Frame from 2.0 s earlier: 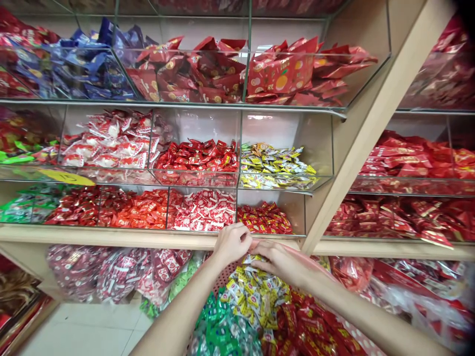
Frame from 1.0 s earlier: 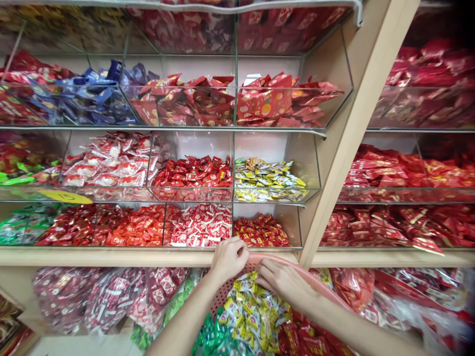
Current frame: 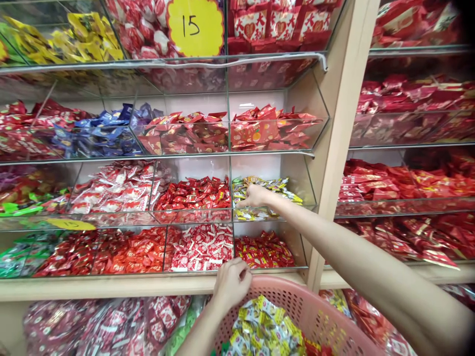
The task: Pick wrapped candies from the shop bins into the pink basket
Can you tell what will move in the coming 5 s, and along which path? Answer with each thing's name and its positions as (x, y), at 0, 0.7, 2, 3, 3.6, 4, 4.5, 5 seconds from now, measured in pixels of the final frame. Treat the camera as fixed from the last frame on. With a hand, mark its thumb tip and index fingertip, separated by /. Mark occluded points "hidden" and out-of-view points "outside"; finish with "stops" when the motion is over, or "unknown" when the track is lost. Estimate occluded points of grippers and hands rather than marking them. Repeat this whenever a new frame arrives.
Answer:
pink plastic basket: (286, 328) (284, 316) (279, 313) (280, 315) stops
handful of yellow-white wrapped candies: hidden hidden hidden (252, 194) (258, 184) (255, 186) (256, 186) (261, 185)
right hand: (237, 209)/(249, 206) (240, 210)/(246, 209) (241, 185)/(248, 188) (241, 193)/(250, 196) (254, 175)/(259, 178) (251, 178)/(253, 178) (256, 180)/(257, 178) (262, 176)/(263, 176)

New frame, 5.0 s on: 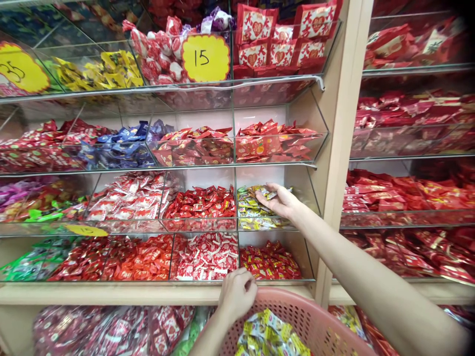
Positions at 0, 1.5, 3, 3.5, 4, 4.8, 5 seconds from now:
pink plastic basket: (286, 331) (290, 338) (294, 338) (291, 333) (292, 343) (291, 352) (289, 353)
handful of yellow-white wrapped candies: (266, 195) hidden hidden (276, 220) (283, 251) (284, 264) (286, 275)
yellow-white wrapped candy: hidden hidden hidden (264, 213) (266, 241) (263, 256) (266, 267)
right hand: (267, 186)/(268, 185) (236, 219)/(244, 213) unknown

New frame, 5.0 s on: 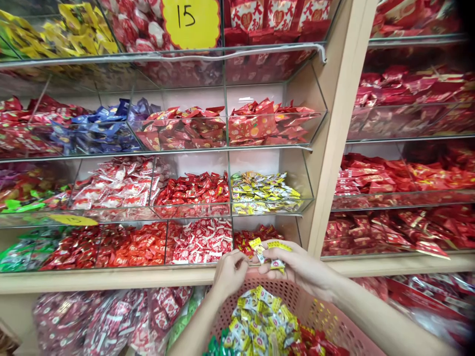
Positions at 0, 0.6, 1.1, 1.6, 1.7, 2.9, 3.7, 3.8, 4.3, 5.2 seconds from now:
pink plastic basket: (278, 322) (279, 332) (281, 341) (283, 346) (284, 345) (280, 345) (280, 341) (279, 341) (275, 330) (277, 312)
handful of yellow-white wrapped candies: (277, 256) (273, 277) (271, 280) (282, 278) (280, 282) (255, 304) hidden hidden hidden hidden
yellow-white wrapped candy: (258, 249) (255, 271) (254, 274) (247, 262) (248, 262) (247, 261) (248, 260) (247, 261) (250, 259) (253, 216)
left hand: (244, 261)/(250, 267) (248, 261)/(251, 266) (249, 264)/(250, 269) (241, 256)/(242, 260) (240, 255)/(242, 259) (240, 255)/(241, 258) (241, 254)/(242, 259) stops
right hand: (261, 253)/(259, 252) (259, 274)/(256, 271) (256, 277)/(253, 275) (270, 287)/(272, 284) (274, 291)/(274, 288) (248, 308)/(260, 296) (253, 280)/(258, 264) (251, 275)/(255, 261) (257, 266)/(255, 259) (262, 223)/(258, 214)

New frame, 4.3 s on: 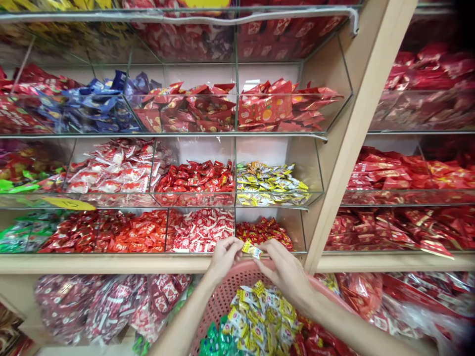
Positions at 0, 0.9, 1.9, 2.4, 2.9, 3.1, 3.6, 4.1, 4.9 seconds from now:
pink plastic basket: (276, 320) (278, 303) (279, 304) (278, 303) (279, 303) (280, 305) (281, 306) (280, 305) (288, 332)
yellow-white wrapped candy: (252, 250) (259, 207) (248, 245) stops
yellow-white wrapped candy: hidden hidden hidden hidden hidden hidden hidden (280, 180) (279, 240)
right hand: (260, 258)/(258, 250) (269, 215)/(265, 205) (263, 238)/(250, 224) (271, 175)/(271, 184) (273, 183)/(278, 184) (273, 194)/(276, 188) (278, 193)/(276, 185) (281, 172)/(282, 174) (288, 231)/(291, 236)

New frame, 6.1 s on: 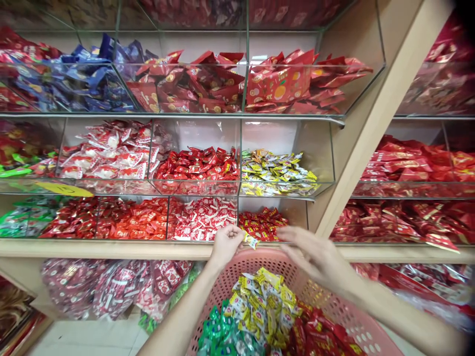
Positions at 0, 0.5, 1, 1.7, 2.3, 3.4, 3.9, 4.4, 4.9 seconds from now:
pink plastic basket: (284, 314) (284, 298) (284, 299) (284, 292) (285, 308) (284, 318) (284, 317) (282, 313) (283, 308)
yellow-white wrapped candy: hidden hidden hidden (289, 170) (288, 262) (263, 266) (267, 270) (255, 268) hidden
right hand: (286, 249)/(274, 239) (242, 189)/(255, 188) (236, 189)/(252, 184) (294, 164)/(278, 173) (286, 254)/(283, 263) (267, 275)/(267, 273) (268, 268)/(272, 278) (254, 265)/(256, 271) (258, 263)/(261, 265)

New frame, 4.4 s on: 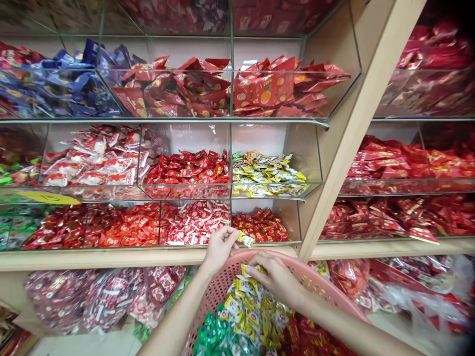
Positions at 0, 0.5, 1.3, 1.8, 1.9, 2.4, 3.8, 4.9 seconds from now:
pink plastic basket: (276, 314) (277, 309) (276, 297) (276, 298) (277, 297) (277, 295) (281, 321) (273, 295)
yellow-white wrapped candy: hidden hidden hidden hidden (261, 177) (278, 160) hidden hidden
right hand: (248, 268)/(250, 274) (252, 265)/(255, 267) (230, 190)/(236, 178) (236, 187)/(249, 182) (240, 183)/(254, 180) (280, 158)/(285, 172) (241, 304)/(239, 303) (234, 178)/(235, 169)

